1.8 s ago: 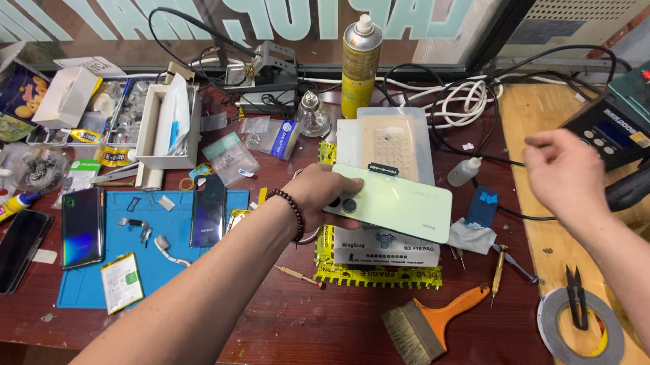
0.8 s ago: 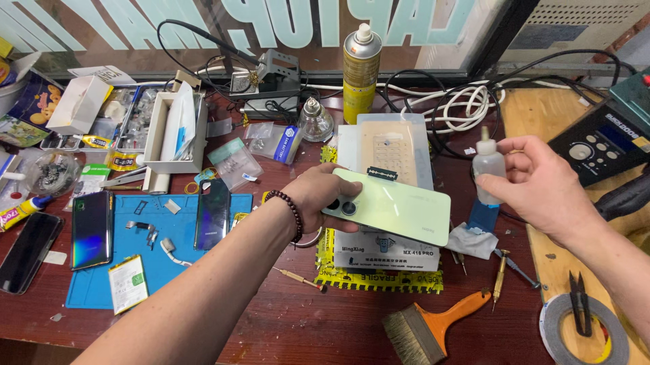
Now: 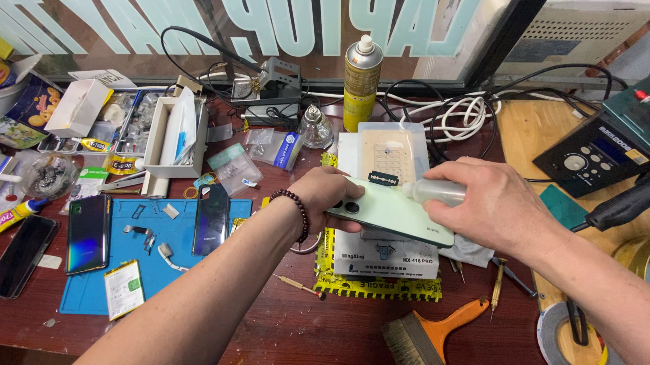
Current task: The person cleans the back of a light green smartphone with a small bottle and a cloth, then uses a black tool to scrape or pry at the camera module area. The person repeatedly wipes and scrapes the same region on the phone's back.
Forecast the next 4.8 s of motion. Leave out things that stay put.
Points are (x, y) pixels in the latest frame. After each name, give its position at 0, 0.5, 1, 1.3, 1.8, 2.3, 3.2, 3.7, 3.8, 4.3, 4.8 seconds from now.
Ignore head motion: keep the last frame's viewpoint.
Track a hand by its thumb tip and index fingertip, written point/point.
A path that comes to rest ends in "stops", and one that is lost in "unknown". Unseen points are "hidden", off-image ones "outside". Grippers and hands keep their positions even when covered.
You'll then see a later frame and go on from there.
small translucent dropper bottle: (439, 193) (446, 187) (463, 175) stops
black razor blade: (383, 178) (382, 179) (382, 180) (383, 182) (381, 183) (383, 184) (380, 184) (380, 183) (381, 182) (379, 173) (367, 176)
left hand: (362, 190)/(360, 187) (361, 190)/(361, 190) (359, 190)/(358, 187) (360, 192)/(361, 189) (360, 195)/(361, 196) (361, 199)/(360, 200) (362, 197)/(364, 200) (363, 198)/(365, 199) (366, 198)/(366, 200) (366, 196)/(368, 197) (370, 197)/(371, 196)
right hand: (428, 204)/(430, 179) (438, 197)/(438, 173) (457, 185)/(473, 168) (472, 188)/(494, 154) (384, 189)/(384, 182) (386, 186)/(392, 187) (381, 185)/(384, 183) (385, 186)/(386, 184) (385, 183)/(388, 182) (383, 177)/(384, 173) (368, 179)/(376, 178)

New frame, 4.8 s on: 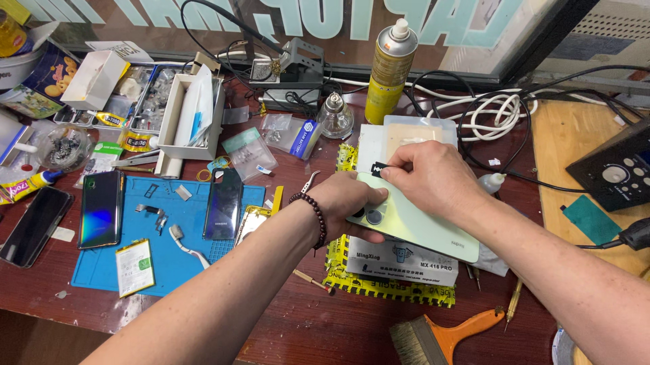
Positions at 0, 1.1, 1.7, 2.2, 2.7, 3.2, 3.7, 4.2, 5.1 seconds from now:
right hand: (387, 175)/(395, 174) (391, 174)/(397, 173) (392, 179)/(396, 176) (395, 187)/(396, 174) (398, 181)/(400, 176) (395, 182)/(398, 181) (391, 188)/(391, 174) (388, 180)/(392, 175) (387, 180)/(392, 175)

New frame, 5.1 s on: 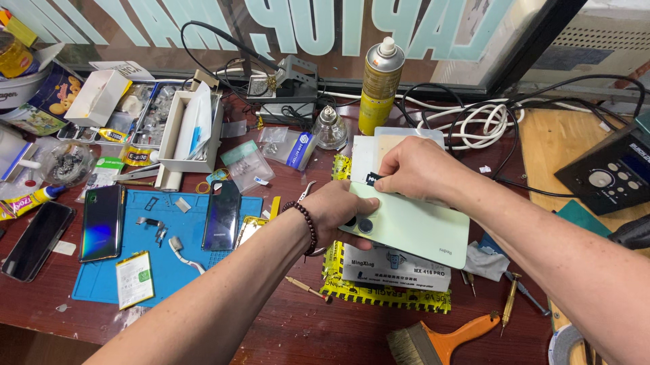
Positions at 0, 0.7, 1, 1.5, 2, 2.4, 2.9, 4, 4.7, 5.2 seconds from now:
small translucent dropper bottle: (478, 191) (478, 191) (478, 191) (478, 191) (478, 191) (478, 191) (478, 191) (478, 191) (477, 189) (429, 200)
right hand: (382, 188)/(387, 184) (408, 190)/(387, 172) (392, 188)/(391, 181) (388, 189)/(394, 184) (383, 189)/(388, 189) (382, 185)/(386, 185) (383, 185)/(391, 185) (507, 163)/(513, 148) (467, 201)/(467, 166) (420, 208)/(419, 183)

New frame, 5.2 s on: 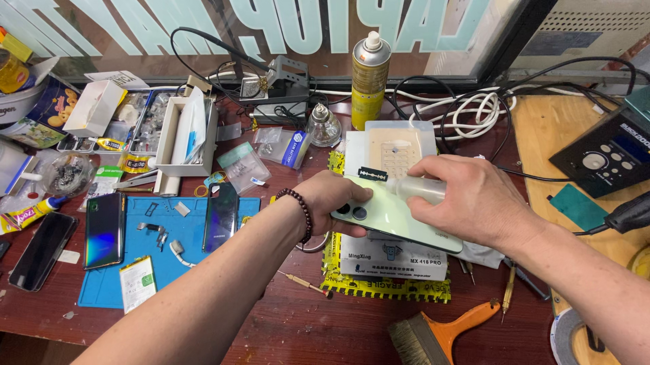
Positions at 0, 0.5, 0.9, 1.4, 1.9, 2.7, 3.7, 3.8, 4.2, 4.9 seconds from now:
small translucent dropper bottle: (420, 190) (440, 173) (471, 170) (469, 175) stops
black razor blade: (373, 174) (374, 174) (371, 174) (371, 176) (371, 173) (372, 173) (372, 176) (372, 175) (399, 148) (402, 181)
right hand: (415, 200)/(414, 175) (441, 189)/(438, 152) (465, 178)/(479, 161) (490, 140)/(489, 129) (376, 180)/(379, 173) (378, 180)/(380, 174) (377, 179)/(382, 177) (374, 177)/(380, 174) (400, 152)/(405, 145) (406, 184)/(409, 180)

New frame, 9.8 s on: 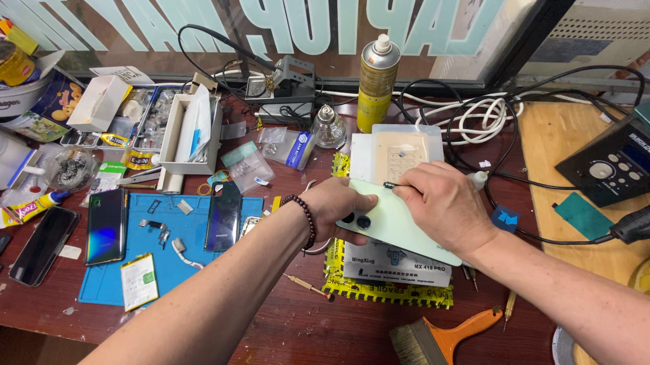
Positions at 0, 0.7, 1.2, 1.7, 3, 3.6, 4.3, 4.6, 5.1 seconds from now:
black razor blade: (395, 186) (393, 182) (394, 184) (393, 183) (394, 183) (430, 186) (430, 192) stops
right hand: (401, 191)/(405, 191) (400, 189)/(406, 188) (399, 191)/(403, 187) (401, 192)/(405, 189) (400, 187)/(403, 183) (435, 194)/(441, 188) (439, 199)/(442, 193) (437, 198)/(441, 190) (435, 202)/(441, 197)

